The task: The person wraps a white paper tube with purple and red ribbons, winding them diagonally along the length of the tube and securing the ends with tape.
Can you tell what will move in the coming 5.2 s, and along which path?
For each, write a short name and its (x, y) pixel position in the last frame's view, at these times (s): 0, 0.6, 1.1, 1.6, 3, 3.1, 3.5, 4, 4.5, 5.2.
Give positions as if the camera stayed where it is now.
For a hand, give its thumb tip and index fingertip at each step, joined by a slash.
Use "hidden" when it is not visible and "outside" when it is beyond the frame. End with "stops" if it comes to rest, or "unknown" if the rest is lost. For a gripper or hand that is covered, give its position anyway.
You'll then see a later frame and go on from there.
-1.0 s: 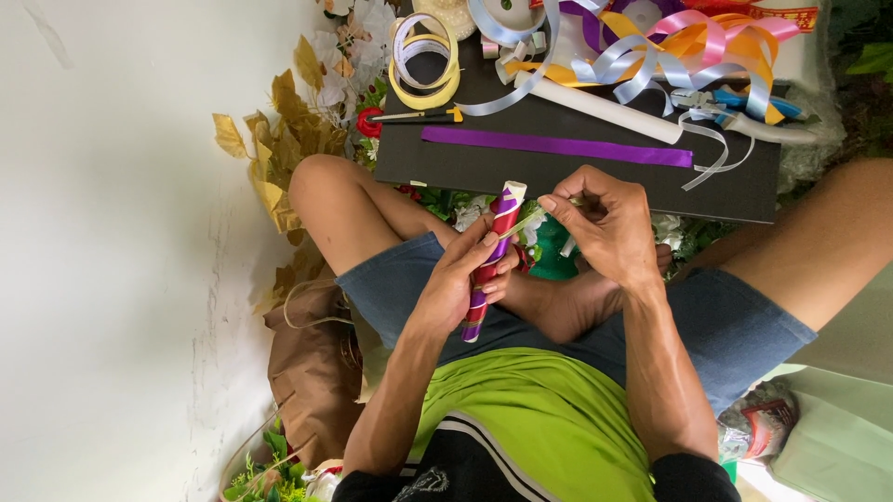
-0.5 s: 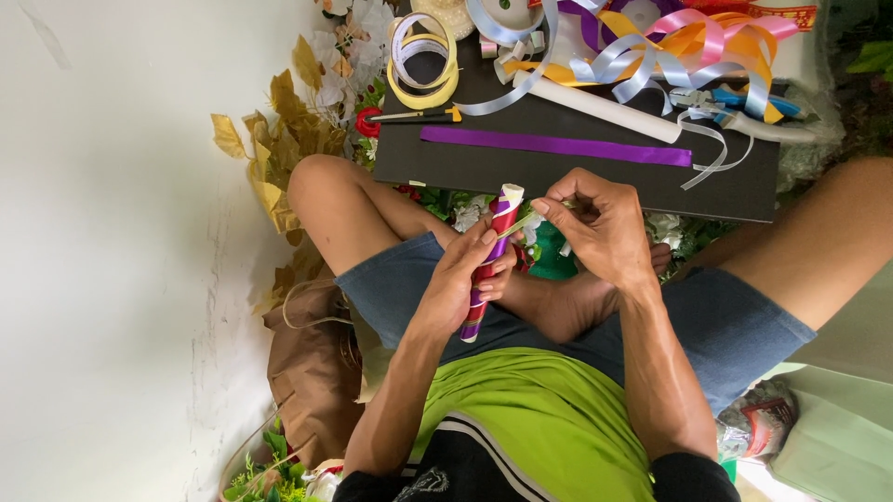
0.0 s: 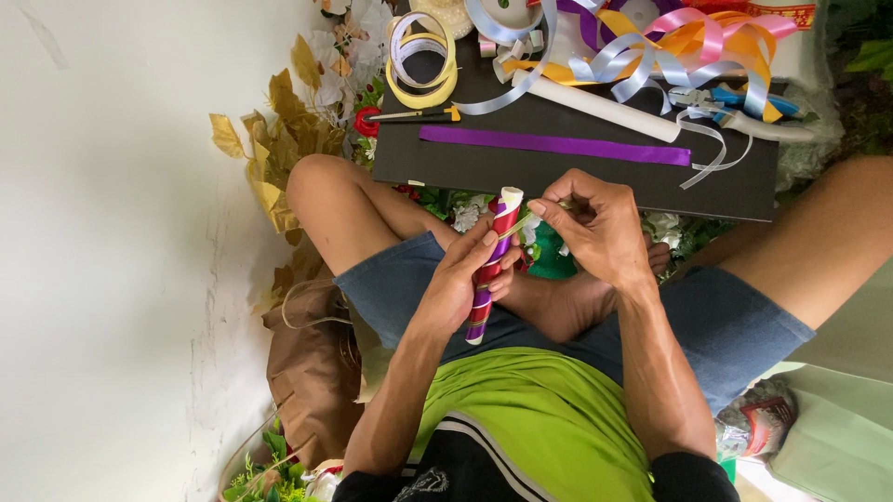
paper tube wrapped in red and purple ribbon: (493, 265) (494, 267) (493, 269) (493, 273) (485, 278) (484, 278) (483, 279) (488, 282) stops
right hand: (536, 204)/(546, 211) (532, 204)/(541, 212) (528, 206)/(536, 214) (522, 209)/(530, 215) (552, 190)/(559, 202) (553, 187)/(558, 201) (551, 186)/(556, 201) (547, 191)/(554, 203) stops

